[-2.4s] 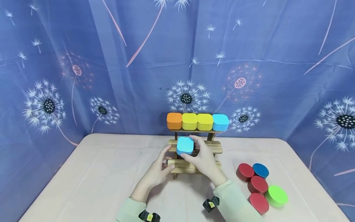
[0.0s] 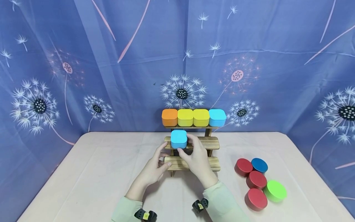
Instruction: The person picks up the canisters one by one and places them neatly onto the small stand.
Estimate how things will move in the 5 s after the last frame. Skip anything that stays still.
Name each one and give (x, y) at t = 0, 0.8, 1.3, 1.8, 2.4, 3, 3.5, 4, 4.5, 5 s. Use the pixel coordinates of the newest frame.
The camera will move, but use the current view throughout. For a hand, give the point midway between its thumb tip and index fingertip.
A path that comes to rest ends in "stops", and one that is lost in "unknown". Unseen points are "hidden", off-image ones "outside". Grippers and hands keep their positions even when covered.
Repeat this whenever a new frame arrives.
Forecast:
right hand: (184, 141) (185, 142) (187, 141) (194, 144) (208, 148) (220, 150) (230, 151) (235, 152) (242, 152) (244, 154)

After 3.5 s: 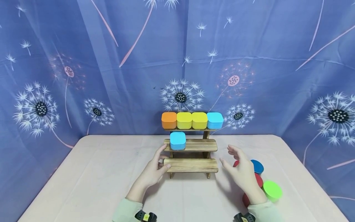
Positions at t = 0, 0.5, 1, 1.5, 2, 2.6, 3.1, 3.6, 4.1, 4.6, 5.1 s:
red round canister: (237, 164) (237, 164) (237, 164) (237, 164) (237, 164) (241, 168) (240, 168) (238, 166) (234, 162) (233, 160) (230, 160)
right hand: (227, 152) (232, 153) (239, 153) (241, 155) (239, 161) (241, 164) (240, 165) (238, 163) (237, 158) (236, 157) (233, 155)

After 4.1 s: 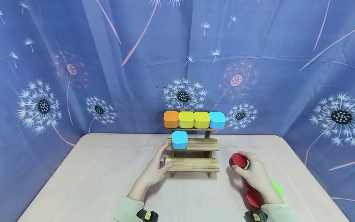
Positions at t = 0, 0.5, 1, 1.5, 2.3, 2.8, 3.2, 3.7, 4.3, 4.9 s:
red round canister: (238, 162) (238, 160) (235, 159) (231, 156) (220, 150) (211, 148) (205, 147) (202, 144) (200, 142) (197, 141)
right hand: (239, 158) (238, 157) (235, 155) (232, 152) (220, 147) (211, 145) (205, 144) (204, 143) (206, 143) (203, 144)

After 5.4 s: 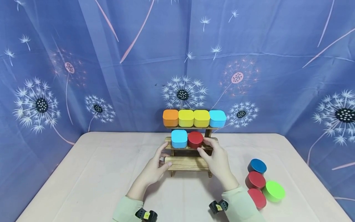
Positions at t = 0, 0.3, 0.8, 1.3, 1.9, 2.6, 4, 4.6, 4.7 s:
right hand: (202, 143) (201, 144) (201, 144) (200, 145) (205, 147) (224, 153) (256, 171) (257, 178) (257, 178)

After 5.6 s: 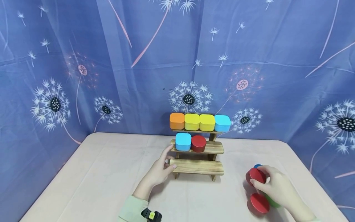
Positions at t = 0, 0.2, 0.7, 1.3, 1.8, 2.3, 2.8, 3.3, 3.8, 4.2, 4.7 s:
red round canister: (256, 178) (254, 174) (248, 165) (236, 157) (228, 153) (221, 149) (218, 147) (215, 146) stops
right hand: (256, 175) (254, 171) (248, 161) (238, 154) (229, 150) (222, 146) (222, 146) (221, 149) (221, 150) (228, 154) (241, 159)

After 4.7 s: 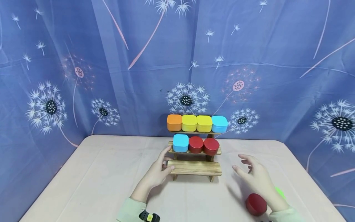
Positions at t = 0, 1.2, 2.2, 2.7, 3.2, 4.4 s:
green round canister: (279, 193) (279, 193) (273, 197) (272, 195) (267, 187) (239, 174)
right hand: (238, 160) (263, 177) (274, 196) (273, 193) (268, 185) (241, 171)

